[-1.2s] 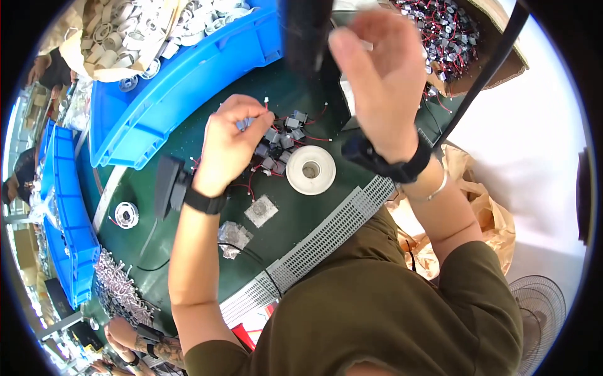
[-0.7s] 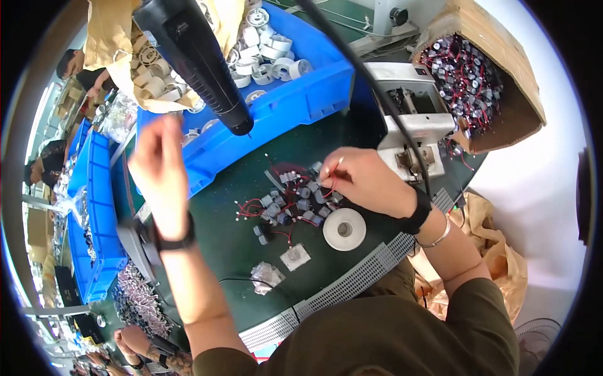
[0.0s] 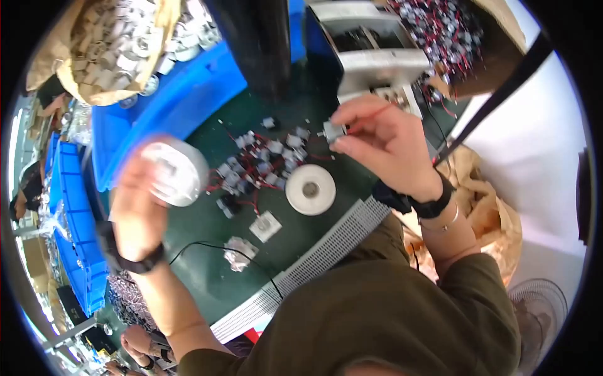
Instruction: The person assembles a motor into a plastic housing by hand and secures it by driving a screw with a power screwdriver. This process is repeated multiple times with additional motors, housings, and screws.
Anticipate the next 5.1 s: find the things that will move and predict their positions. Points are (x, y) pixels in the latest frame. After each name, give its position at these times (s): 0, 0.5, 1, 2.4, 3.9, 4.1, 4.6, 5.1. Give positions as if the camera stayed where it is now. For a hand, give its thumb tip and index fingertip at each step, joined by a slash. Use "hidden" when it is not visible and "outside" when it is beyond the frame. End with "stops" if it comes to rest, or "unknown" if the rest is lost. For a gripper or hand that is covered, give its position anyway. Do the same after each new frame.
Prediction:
small motor with red wires: (334, 132) (318, 176) (320, 178) (304, 185) (300, 189) (301, 188) (305, 185) (309, 183)
round white plastic housing: (175, 173) (312, 194) (307, 189) (308, 186) (302, 190) (304, 190) (308, 187) (312, 185)
black power screwdriver: (254, 45) (254, 45) (254, 45) (415, 76) (430, 92) (433, 94) (425, 118) (399, 114)
left hand: (154, 152)/(169, 133) (318, 201)/(306, 157) (322, 216)/(300, 159) (310, 205)/(309, 186) (304, 210)/(305, 189) (305, 210)/(306, 188) (312, 206)/(308, 187) (316, 205)/(311, 187)
right hand: (338, 146)/(332, 120) (333, 184)/(322, 164) (324, 190)/(320, 170) unknown

